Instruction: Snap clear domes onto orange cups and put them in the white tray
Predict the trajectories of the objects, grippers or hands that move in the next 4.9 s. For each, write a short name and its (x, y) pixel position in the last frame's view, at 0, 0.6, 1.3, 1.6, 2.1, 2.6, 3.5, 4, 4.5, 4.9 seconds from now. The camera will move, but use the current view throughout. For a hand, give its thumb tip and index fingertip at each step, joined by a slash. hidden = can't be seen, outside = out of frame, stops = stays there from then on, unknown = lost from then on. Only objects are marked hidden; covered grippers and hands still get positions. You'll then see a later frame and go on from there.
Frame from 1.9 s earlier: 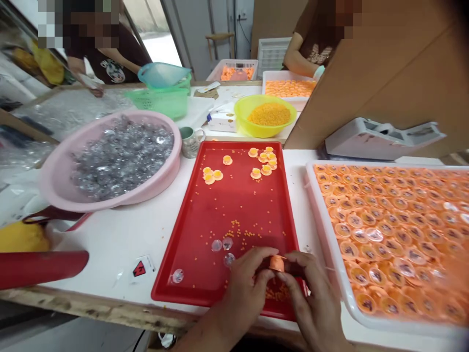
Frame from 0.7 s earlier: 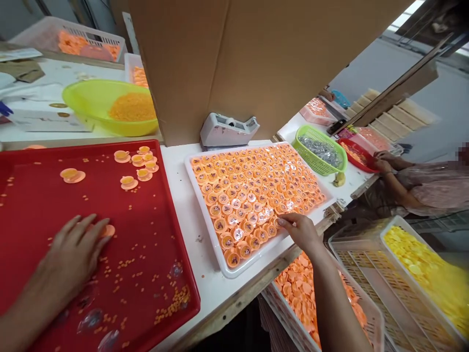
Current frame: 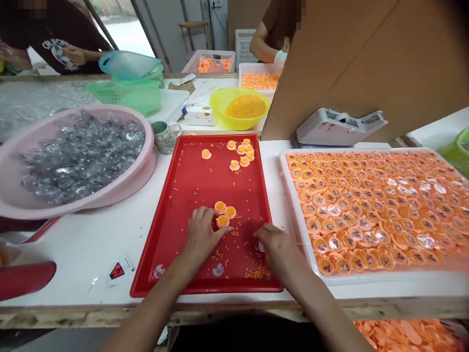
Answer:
orange cup: (223, 222) (226, 240) (224, 238) (227, 244) (231, 272) (233, 290) (254, 329) (254, 312) (261, 272) (230, 235)
clear dome: (261, 245) (255, 245) (247, 245) (248, 245) (252, 266) (242, 265) (254, 301) (248, 265) (244, 242) (241, 227)
left hand: (227, 226)/(219, 218) (230, 245)/(230, 237) (231, 247)/(231, 231) (234, 258)/(231, 240) (239, 287)/(236, 260) (253, 314)/(249, 281) outside/(264, 319) outside/(271, 323) (295, 304)/(284, 284) (237, 232)/(235, 227)
right hand: (267, 244)/(257, 250) (262, 250)/(259, 257) (244, 249)/(244, 240) (242, 255)/(240, 243) (246, 286)/(253, 274) (237, 286)/(243, 273) (270, 336)/outside (271, 328)/(270, 299) (281, 283)/(275, 280) (244, 230)/(243, 233)

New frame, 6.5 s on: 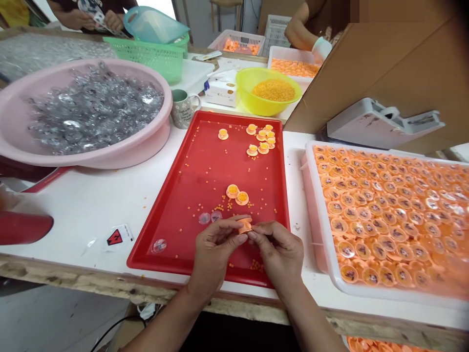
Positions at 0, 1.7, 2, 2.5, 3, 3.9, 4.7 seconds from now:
orange cup: (244, 226) outside hidden hidden hidden hidden hidden
orange cup: (232, 191) (235, 187) (226, 193) (204, 230) (230, 242) (241, 245) (245, 239)
clear dome: (224, 255) (224, 255) (224, 255) (237, 255) (252, 256) (261, 245) (259, 247)
left hand: (247, 235)/(242, 228) (248, 190)/(247, 184) (232, 198)/(230, 194) (212, 237)/(211, 231) (235, 254)/(239, 242) (245, 256)/(246, 250) (251, 248)/(249, 240)
right hand: (253, 231)/(253, 236) outside/(467, 283) (325, 265)/(315, 259) (235, 255)/(224, 258) (252, 254)/(251, 248) (257, 250)/(261, 241) (261, 251)/(264, 246)

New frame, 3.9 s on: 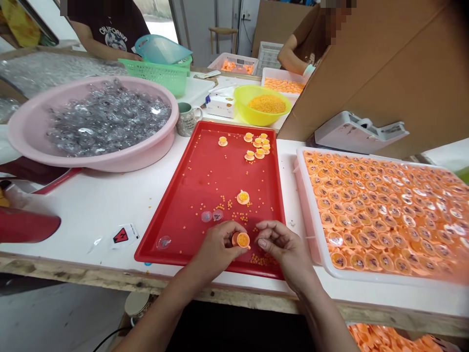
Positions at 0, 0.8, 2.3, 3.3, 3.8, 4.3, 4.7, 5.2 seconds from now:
orange cup: (242, 240) (246, 232) (252, 233) (250, 231) (258, 231) (261, 232) (250, 234) (251, 237)
clear dome: (259, 236) (257, 237) (250, 236) (248, 239) (251, 238) (253, 236) (251, 241) (252, 243)
left hand: (246, 247)/(247, 241) (251, 239)/(248, 232) (252, 239)/(252, 226) (252, 240)/(251, 226) (254, 234)/(253, 225) (255, 236)/(253, 222) (253, 244)/(252, 225) (259, 244)/(256, 228)
right hand: (257, 239)/(259, 233) (260, 238)/(263, 236) (258, 239)/(258, 241) (259, 243)/(255, 242) (253, 241)/(256, 230) (265, 245)/(258, 234) (262, 242)/(257, 241) (267, 248)/(258, 241)

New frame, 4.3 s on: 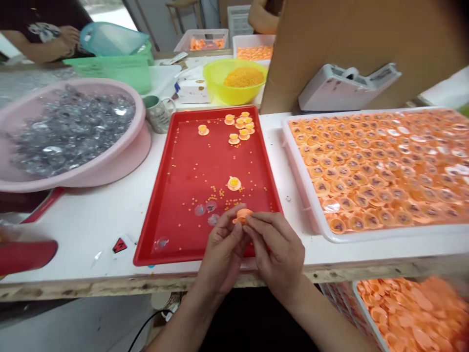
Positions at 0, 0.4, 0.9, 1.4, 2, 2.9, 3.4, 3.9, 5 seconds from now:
orange cup: (243, 216) (236, 220) (238, 223) (240, 225) (237, 220) (239, 222) (240, 221) (245, 220) (242, 225)
left hand: (242, 221)/(240, 207) (241, 229)/(237, 210) (248, 228)/(244, 212) (252, 232)/(248, 216) (236, 213)/(243, 206) (235, 216)/(243, 208) (237, 216)/(245, 211) (239, 213)/(248, 210) (243, 230)/(243, 216)
right hand: (253, 227)/(242, 219) (252, 224)/(245, 225) (257, 230)/(246, 225) (252, 224)/(248, 224) (248, 222)/(243, 217) (242, 228)/(247, 227) (244, 227)/(244, 230) (244, 228)/(253, 229) (251, 229)/(247, 215)

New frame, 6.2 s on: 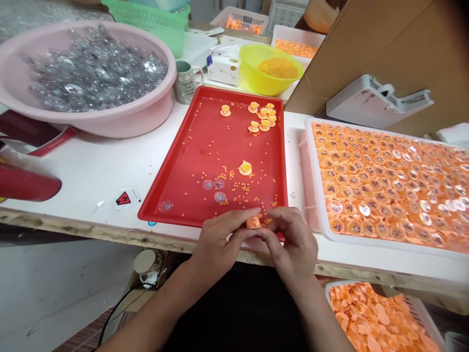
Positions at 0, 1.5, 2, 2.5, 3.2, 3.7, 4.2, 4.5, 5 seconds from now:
orange cup: (254, 223) (274, 202) (447, 228) hidden hidden hidden hidden hidden hidden
orange cup: (245, 168) (245, 168) (245, 168) (246, 168) (194, 184) (234, 198) (237, 199) stops
clear dome: (254, 227) hidden (449, 227) hidden hidden hidden hidden hidden hidden
clear dome: (220, 197) (220, 197) (220, 197) (223, 196) (227, 195) (264, 203) (264, 205) (260, 204) (253, 204)
right hand: (266, 228)/(265, 216) (271, 208)/(269, 202) (467, 224)/(456, 228) (372, 225)/(370, 214) (234, 199)/(226, 204) (266, 203)/(264, 200) (266, 205)/(267, 201) (261, 205)/(263, 202) (253, 206)/(255, 205)

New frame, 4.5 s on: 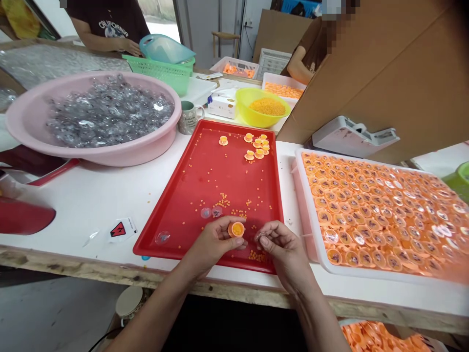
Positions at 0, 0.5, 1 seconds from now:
clear dome: (259, 237) (252, 236) (246, 234)
right hand: (261, 238)/(262, 235) (252, 239)/(255, 237) (248, 237)/(248, 236)

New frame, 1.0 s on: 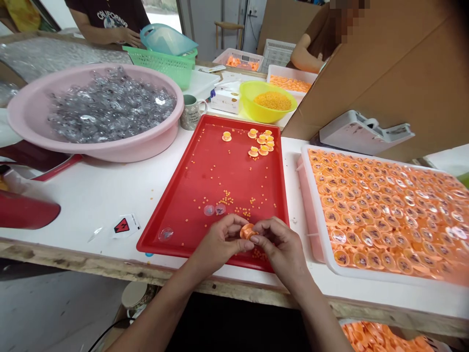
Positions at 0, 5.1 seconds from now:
orange cup: (248, 232) (451, 244)
right hand: (252, 236)/(252, 234) (456, 249)/(447, 236)

